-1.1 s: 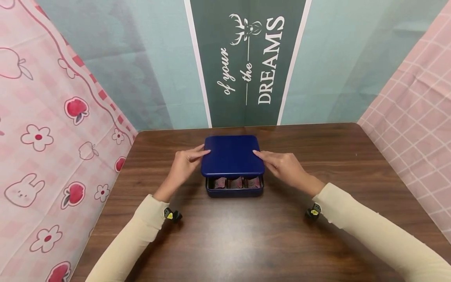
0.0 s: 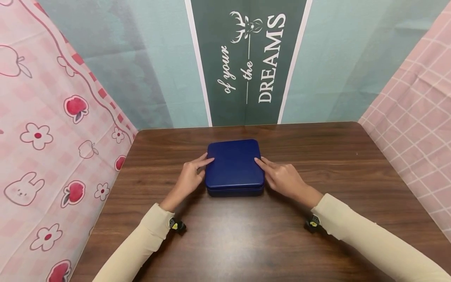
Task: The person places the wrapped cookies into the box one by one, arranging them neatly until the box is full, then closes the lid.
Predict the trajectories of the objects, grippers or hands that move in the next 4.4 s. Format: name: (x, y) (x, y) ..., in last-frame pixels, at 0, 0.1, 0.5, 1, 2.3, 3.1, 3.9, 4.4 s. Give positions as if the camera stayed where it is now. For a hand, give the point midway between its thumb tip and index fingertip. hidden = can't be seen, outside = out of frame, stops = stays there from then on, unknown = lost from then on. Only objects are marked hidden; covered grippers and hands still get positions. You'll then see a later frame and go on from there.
left hand: (212, 164) (211, 162) (206, 172) (214, 181) (212, 176) (205, 144) (218, 143) (217, 143)
right hand: (265, 167) (266, 166) (270, 141) (261, 142) (261, 143) (273, 154) (268, 172) (266, 168)

